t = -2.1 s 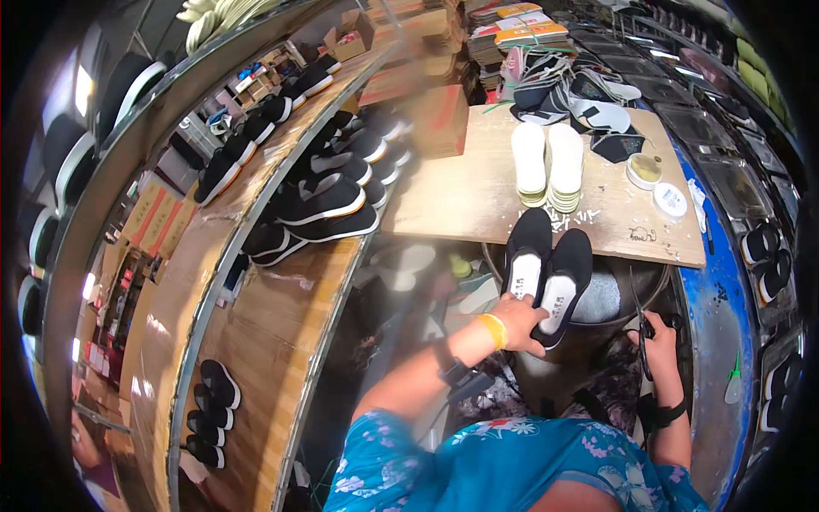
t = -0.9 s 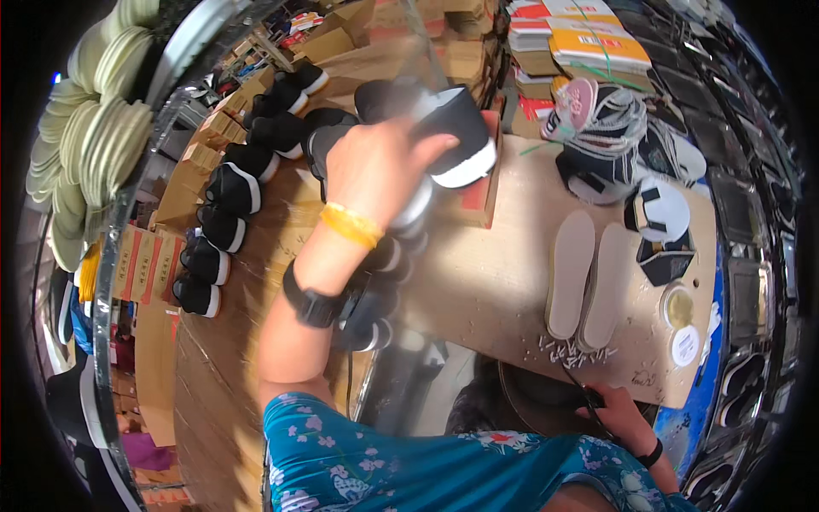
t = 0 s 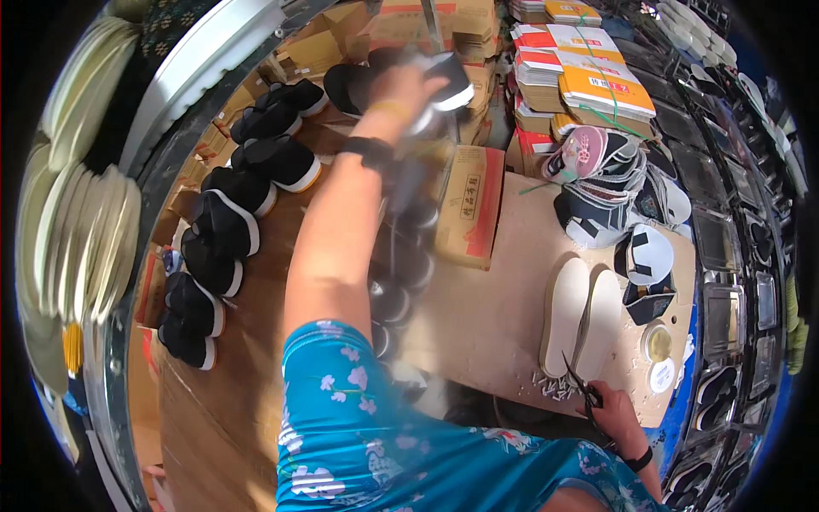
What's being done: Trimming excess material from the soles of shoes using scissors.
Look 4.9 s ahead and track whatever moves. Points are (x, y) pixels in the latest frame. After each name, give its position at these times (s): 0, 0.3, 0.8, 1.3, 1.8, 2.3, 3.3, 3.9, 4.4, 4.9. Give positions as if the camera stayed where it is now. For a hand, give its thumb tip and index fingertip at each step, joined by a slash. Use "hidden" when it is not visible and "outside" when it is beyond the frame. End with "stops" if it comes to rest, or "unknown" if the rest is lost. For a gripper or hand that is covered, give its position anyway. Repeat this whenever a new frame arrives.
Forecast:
black-handled scissors: (586, 393) (577, 386) (561, 378) (544, 379) (528, 345) (492, 268) (336, 88) (327, 96) (406, 172) (539, 230)
left hand: (448, 85)/(420, 81) (357, 61)/(351, 66) (306, 119)/(293, 113) (312, 110)/(302, 109) (288, 86)/(283, 87) (304, 87)/(304, 83) (287, 75)/(283, 77) (274, 80)/(272, 85) (296, 119)/(278, 124) (404, 71)/(376, 55)
right hand: (581, 411)/(593, 387) (571, 405)/(584, 382) (554, 401)/(569, 379) (539, 398)/(554, 375) (527, 366)/(536, 338) (481, 293)/(486, 257) (347, 88)/(348, 82) (338, 90)/(340, 87) (417, 194)/(415, 157) (540, 263)/(546, 222)

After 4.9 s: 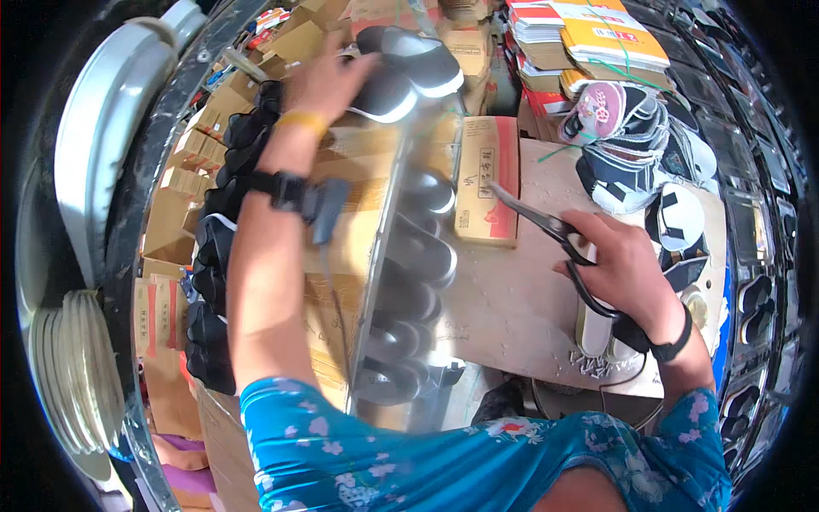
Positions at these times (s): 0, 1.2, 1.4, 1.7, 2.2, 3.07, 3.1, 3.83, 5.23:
black-handled scissors: (561, 232) (595, 294) (600, 309) (630, 342) (616, 356) (607, 340) (607, 337) (612, 373) (553, 474)
pair of black shoes with black soles: (399, 74) (268, 89) (308, 124) (388, 152) (368, 193) hidden hidden hidden (288, 490)
left hand: (373, 60)/(338, 48) (244, 92)/(234, 97) (200, 170)/(222, 147) (372, 225)/(336, 189) (297, 265)/(292, 251) (267, 65)/(246, 58) (269, 46)/(254, 44) (588, 431)/(581, 419) (523, 471)/(515, 461)
right hand: (565, 269)/(567, 222) (601, 320)/(606, 286) (606, 339)/(613, 301) (631, 367)/(641, 337) (617, 380)/(624, 348) (598, 355)/(603, 321) (597, 353)/(602, 317) (621, 380)/(599, 371) (546, 485)/(542, 459)

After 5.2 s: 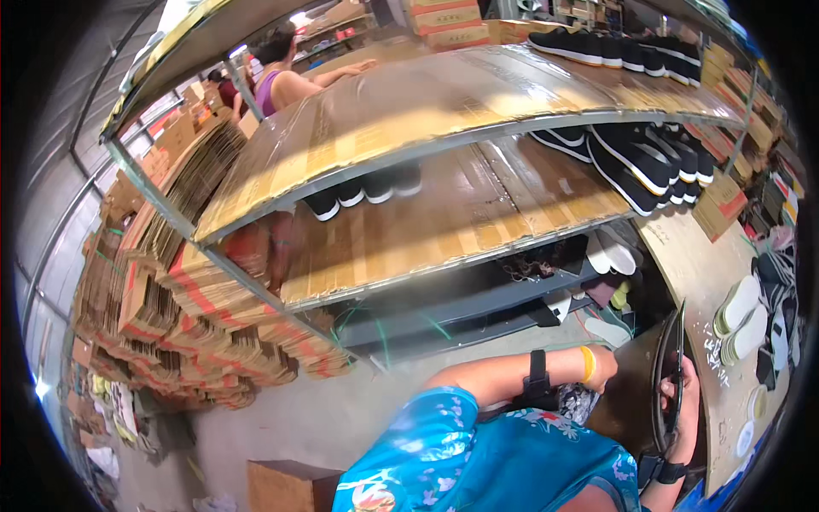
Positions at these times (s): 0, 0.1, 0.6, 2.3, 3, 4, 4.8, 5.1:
black-handled scissors: (673, 380) (673, 387) (678, 398) hidden (662, 411) (683, 442) (657, 451) (665, 429)
pair of black shoes with orange soles: hidden hidden hidden hidden (692, 380) (657, 375) (661, 339) (662, 328)
left hand: (598, 395)/(599, 379) (599, 398)/(601, 383) (628, 392)/(632, 387) (686, 397)/(680, 403) (684, 353)/(679, 340) (644, 360)/(655, 356) unknown
right hand: (661, 387)/(674, 355) (661, 391)/(675, 360) (668, 401)/(686, 374) unknown

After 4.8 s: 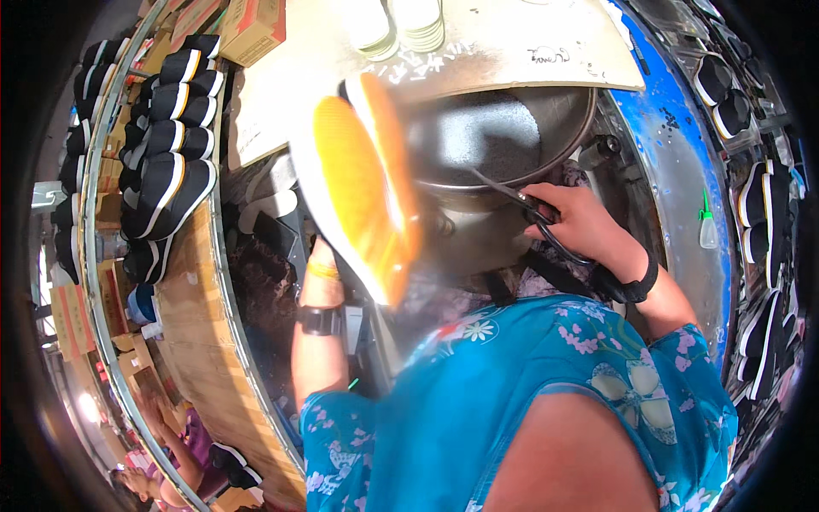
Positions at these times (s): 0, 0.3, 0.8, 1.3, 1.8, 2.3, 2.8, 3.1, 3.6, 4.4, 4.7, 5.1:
black-handled scissors: (531, 207) (498, 200) (493, 202) (493, 206) (524, 192) (453, 207) (507, 226) (685, 100) (679, 31) (543, 113) (386, 217) (564, 140)
pair of black shoes with orange soles: (361, 190) (348, 184) (354, 185) (349, 169) (374, 150) (210, 400) hidden hidden hidden (196, 402) stops
pair of black shoes with orange soles: (723, 96) (723, 96) (723, 96) (723, 96) (723, 96) (723, 96) (723, 96) (723, 96) (707, 29) (384, 18) (414, 119) (420, 121)
right hand: (530, 236)/(526, 198) (510, 238)/(500, 186) (506, 235)/(497, 189) (501, 239)/(496, 196) (521, 216)/(507, 185) (448, 229)/(438, 198) (478, 233)/(471, 187) (683, 111)/(685, 77) (683, 41)/(686, 17) (563, 127)/(541, 67) (447, 215)/(404, 179) (547, 166)/(550, 118)

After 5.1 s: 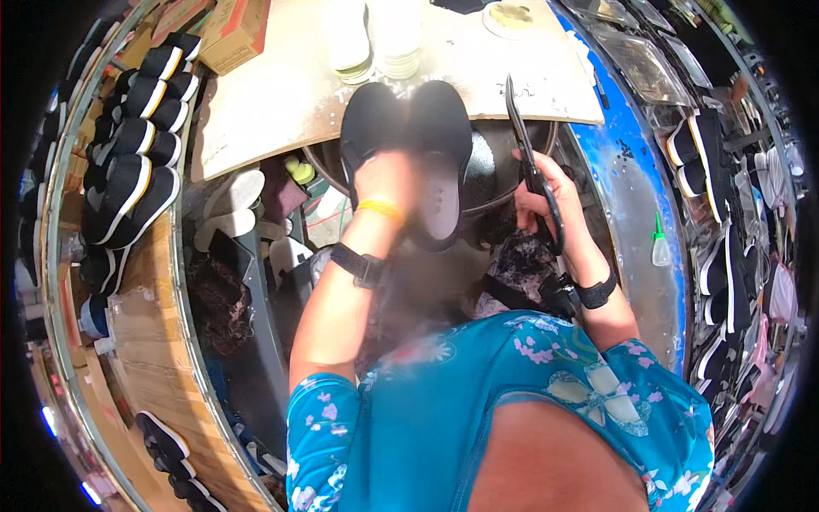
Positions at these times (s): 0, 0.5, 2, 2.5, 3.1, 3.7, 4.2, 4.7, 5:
black-handled scissors: (532, 173) (503, 194) (465, 226) (466, 234) (482, 252) (449, 249) (451, 232) (387, 206) (353, 210)
pair of black shoes with orange soles: (407, 154) (352, 217) (326, 202) (337, 195) (338, 202) (165, 349) (109, 325) hidden hidden
left hand: (429, 163)/(399, 171) (338, 248)/(344, 231) (348, 215)/(357, 206) (358, 220)/(366, 213) (326, 230)/(324, 226) (167, 352)/(155, 348) (96, 346)/(104, 334) unknown
right hand: (517, 196)/(519, 153) (491, 228)/(486, 170) (477, 259)/(473, 214) (476, 268)/(468, 227) (466, 267)/(459, 230) (444, 266)/(440, 230) (445, 252)/(446, 216) (388, 231)/(391, 197) (356, 232)/(359, 198)

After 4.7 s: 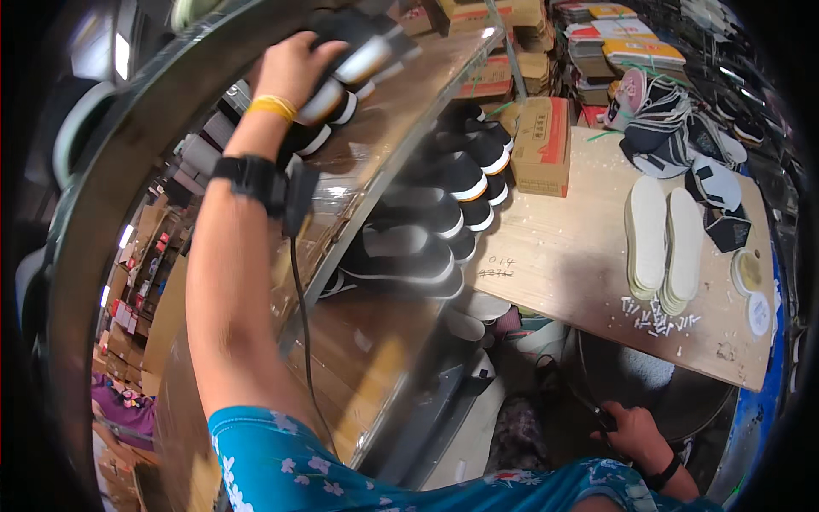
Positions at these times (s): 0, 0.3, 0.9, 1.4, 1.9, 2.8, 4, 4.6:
black-handled scissors: (601, 417) (580, 409) (735, 417) hidden hidden (693, 429) (654, 450) (629, 445)
pair of black shoes with orange soles: (339, 64) (285, 95) hidden hidden hidden hidden hidden hidden
pair of black shoes with orange soles: hidden hidden hidden hidden hidden (671, 438) (607, 426) (589, 411)
left hand: (334, 49)/(309, 46) (288, 96)/(267, 79) (625, 350)/(642, 334) (614, 398)/(602, 399) (628, 395)/(620, 393) (644, 397)/(621, 393) (551, 414)/(540, 410) (551, 415)/(556, 405)
right hand: (593, 437)/(607, 410) (574, 429)/(587, 400) (730, 420)/(740, 396) unknown

